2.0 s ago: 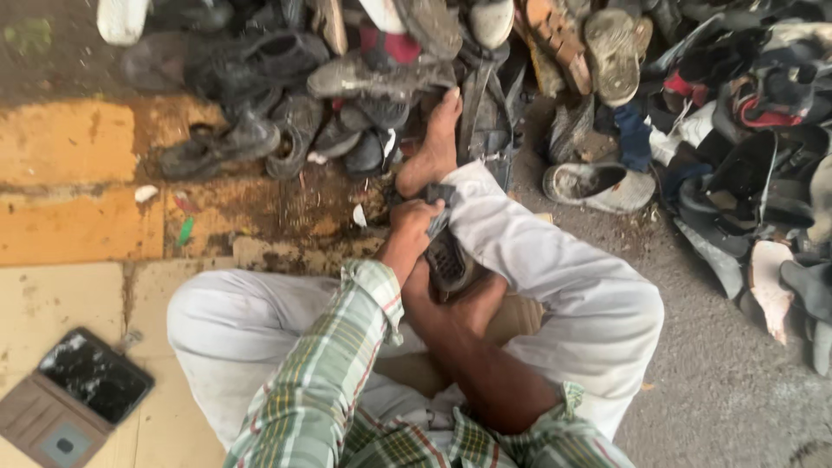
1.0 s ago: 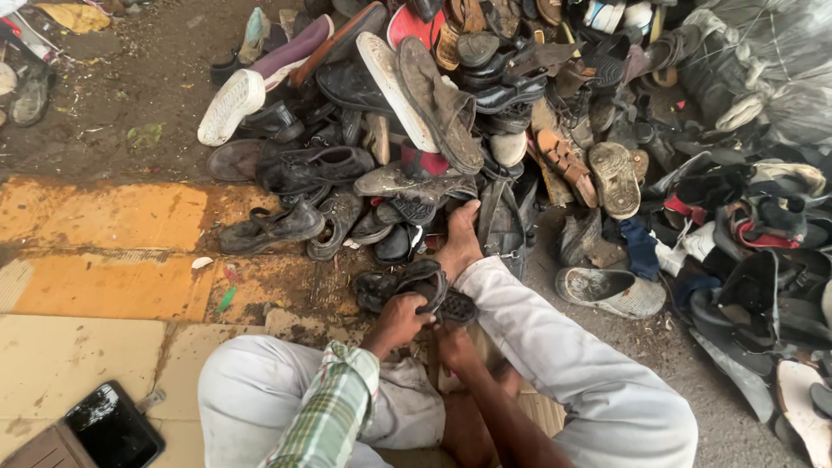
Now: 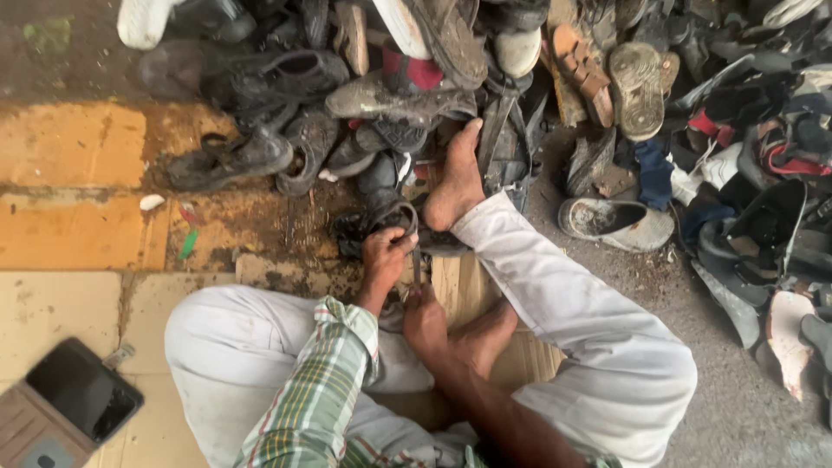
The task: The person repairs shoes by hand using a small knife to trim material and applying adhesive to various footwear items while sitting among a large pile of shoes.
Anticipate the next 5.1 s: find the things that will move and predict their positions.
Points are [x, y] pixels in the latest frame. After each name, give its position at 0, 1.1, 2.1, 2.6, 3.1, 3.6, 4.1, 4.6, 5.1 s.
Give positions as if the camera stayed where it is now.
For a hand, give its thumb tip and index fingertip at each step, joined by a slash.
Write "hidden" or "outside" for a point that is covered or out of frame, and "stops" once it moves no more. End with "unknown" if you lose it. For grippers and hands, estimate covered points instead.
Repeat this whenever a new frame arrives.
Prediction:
pink-handled knife: [417, 276] [389, 273] [422, 269] [445, 264] [441, 282] [429, 303] [418, 323] [435, 306] [414, 215]
black sandal with treaded sole: [383, 229] [387, 223] [408, 212] [430, 206] [446, 212] [440, 213] [428, 230] [391, 212] [370, 201]
left hand: [415, 235]/[407, 230] [373, 203]/[372, 204] [403, 241]/[390, 229] [438, 250]/[429, 232] [433, 260]/[428, 242] [434, 255]/[426, 238] [436, 224]/[435, 213] [391, 223]/[376, 213] [385, 224]/[365, 214]
right hand: [416, 285]/[415, 286] [389, 293]/[390, 291] [420, 282]/[417, 284] [441, 270]/[434, 274] [441, 278]/[433, 284] [427, 286]/[419, 276] [410, 307]/[407, 311] [429, 279]/[422, 271] [421, 224]/[417, 212]

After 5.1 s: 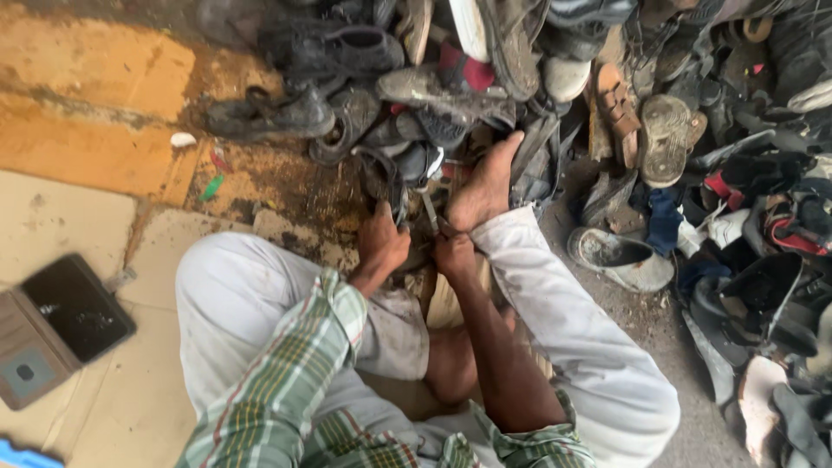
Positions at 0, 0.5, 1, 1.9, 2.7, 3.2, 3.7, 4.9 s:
pink-handled knife: [434, 224] [417, 249] [395, 267] [378, 260] [466, 280] [460, 268] [453, 274] [455, 263]
black sandal with treaded sole: [397, 202] [375, 203] [340, 225] [333, 226] [427, 243] [409, 228] hidden hidden
black sandal with buckle strap: [270, 114] [270, 114] [270, 114] [270, 114] [270, 114] [270, 114] [270, 114] [388, 217]
left hand: [407, 227]/[389, 214] [393, 235]/[374, 221] [350, 233]/[329, 226] [342, 241]/[319, 227] [447, 214]/[431, 220] [374, 227]/[358, 232] [141, 87]/[118, 59] [395, 235]/[391, 231]
right hand: [441, 233]/[438, 221] [419, 255]/[415, 241] [412, 281]/[409, 272] [380, 263]/[376, 255] [465, 296]/[466, 278] [467, 291]/[465, 273] [461, 288]/[455, 271] [459, 287]/[457, 265]

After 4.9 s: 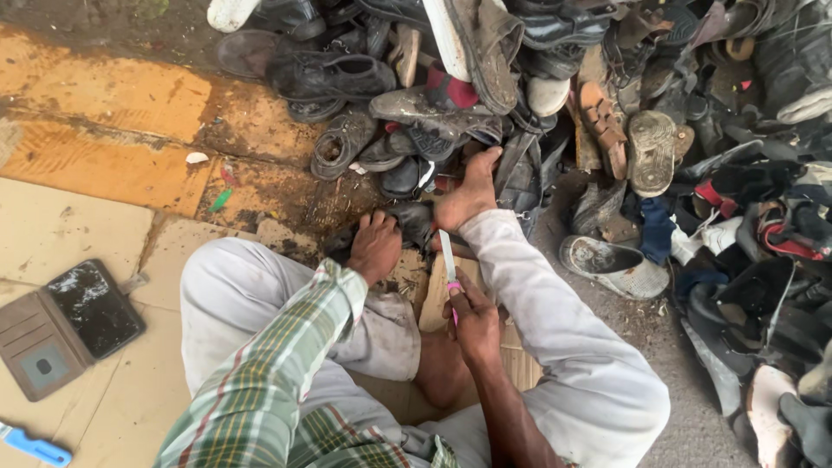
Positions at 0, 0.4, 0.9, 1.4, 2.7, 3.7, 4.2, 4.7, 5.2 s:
pink-handled knife: [450, 268] [446, 293] [428, 266] [427, 263] [400, 276] [377, 285] [390, 287] [408, 292] [436, 329]
black sandal with buckle strap: [390, 226] [403, 234] [402, 239] [401, 240] [407, 239] [407, 236] [412, 239] [418, 250] [454, 272]
left hand: [396, 243]/[393, 239] [401, 252]/[403, 243] [392, 250]/[400, 239] [393, 253]/[393, 246] [399, 243]/[400, 240] [404, 238]/[400, 225] [388, 260]/[384, 255] [414, 273]/[398, 273] [456, 276]/[453, 284]
right hand: [452, 290]/[453, 270] [453, 302]/[456, 284] [426, 272]/[424, 258] [427, 272]/[424, 257] [403, 283]/[398, 279] [381, 294]/[383, 279] [391, 297]/[394, 282] [404, 292]/[401, 294] [436, 333]/[440, 325]

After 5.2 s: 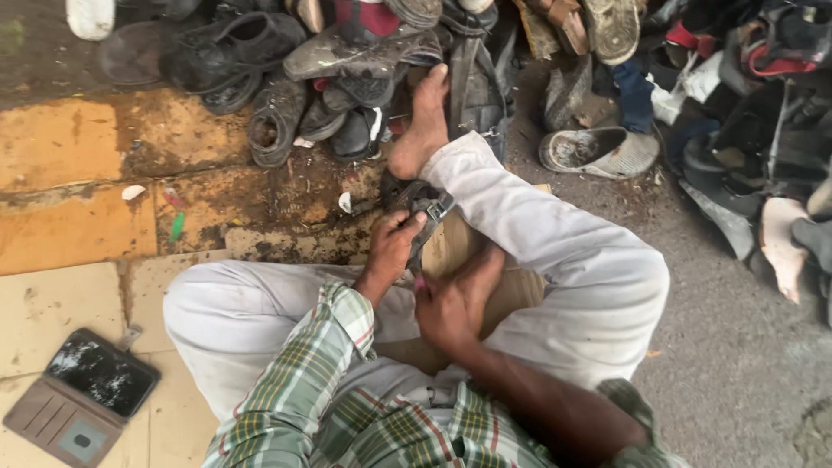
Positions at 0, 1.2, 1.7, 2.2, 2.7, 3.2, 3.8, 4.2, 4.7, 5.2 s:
pink-handled knife: [420, 281] [429, 296] [435, 301] [452, 293] [441, 285] [438, 287] [417, 238] [405, 234] [395, 258] [373, 274]
black sandal with buckle strap: [424, 216] [443, 235] [455, 230] [473, 220] [461, 217] [464, 226] [384, 205] [377, 211] [379, 214] [367, 204]
left hand: [425, 221]/[425, 230] [429, 239]/[434, 234] [456, 263]/[447, 258] [473, 244]/[476, 241] [461, 231]/[462, 231] [440, 252]/[446, 241] [408, 213]/[399, 211] [397, 204]/[386, 198] [388, 198]/[378, 194] [362, 183]/[357, 182]
right hand: [421, 285]/[423, 275] [421, 318]/[417, 316] [436, 299]/[440, 292] [440, 293]/[454, 278] [435, 280]/[428, 284] [434, 288]/[446, 269] [421, 238]/[415, 238] [408, 250]/[406, 252] [400, 267]/[400, 261] [383, 290]/[378, 286]

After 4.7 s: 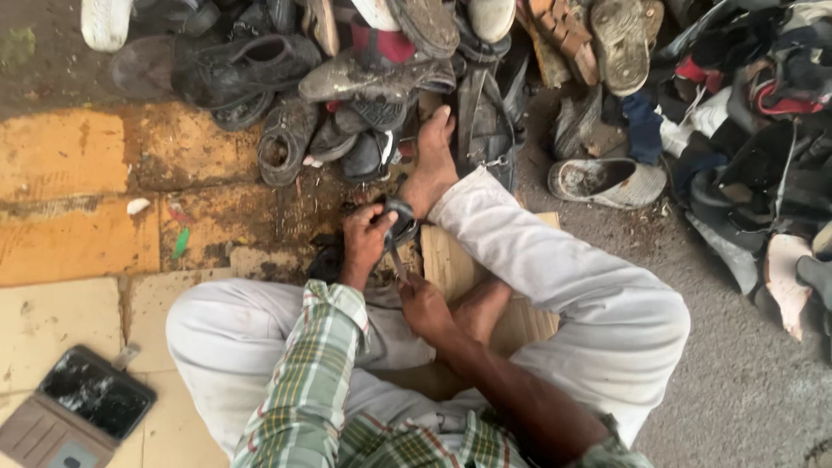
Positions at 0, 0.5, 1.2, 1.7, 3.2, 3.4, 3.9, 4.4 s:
pink-handled knife: [400, 270] [378, 286] [404, 267] [393, 297] [379, 270] [366, 250] [359, 266] [359, 285]
black sandal with buckle strap: [385, 226] [374, 216] [387, 218] [391, 219] [369, 233] [361, 227] [336, 256] [328, 264]
left hand: [395, 211]/[385, 205] [370, 196]/[364, 194] [393, 251]/[387, 248] [395, 242]/[390, 234] [352, 235]/[336, 242] [342, 236]/[323, 246] [333, 260]/[317, 268] [321, 277]/[313, 282]
right hand: [405, 280]/[405, 273] [387, 303]/[383, 298] [406, 269]/[400, 272] [399, 311]/[395, 314] [388, 279]/[382, 264] [373, 259]/[368, 255] [371, 277]/[364, 271] [364, 279]/[359, 277]

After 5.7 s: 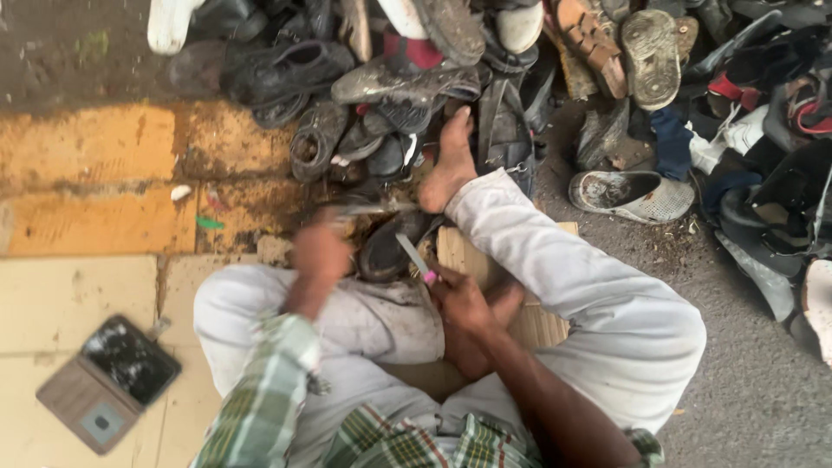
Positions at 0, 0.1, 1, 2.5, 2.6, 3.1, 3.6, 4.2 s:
pink-handled knife: [420, 265] [421, 266] [434, 244] [426, 254] [416, 246] [472, 224] [541, 207] [520, 228]
dusty grey flat shoe: [404, 85] [404, 85] [404, 85] [404, 85] [404, 85] [409, 174] [504, 236] hidden
dusty brown thong sandal: [452, 27] [452, 27] [452, 27] [452, 27] [452, 27] [452, 27] [452, 27] [414, 27]
left hand: [342, 242]/[335, 217] [313, 214]/[289, 187] [402, 267]/[383, 211] [202, 239]/[200, 194] [238, 237]/[228, 197] [378, 223]/[356, 222] [454, 318]/[446, 295] [437, 100]/[419, 107]
right hand: [432, 283]/[426, 266] [433, 284]/[428, 267] [443, 261]/[438, 244] [431, 267]/[422, 250] [426, 264]/[418, 243] [446, 238]/[451, 242] [519, 232]/[504, 224] [494, 222]/[488, 225]

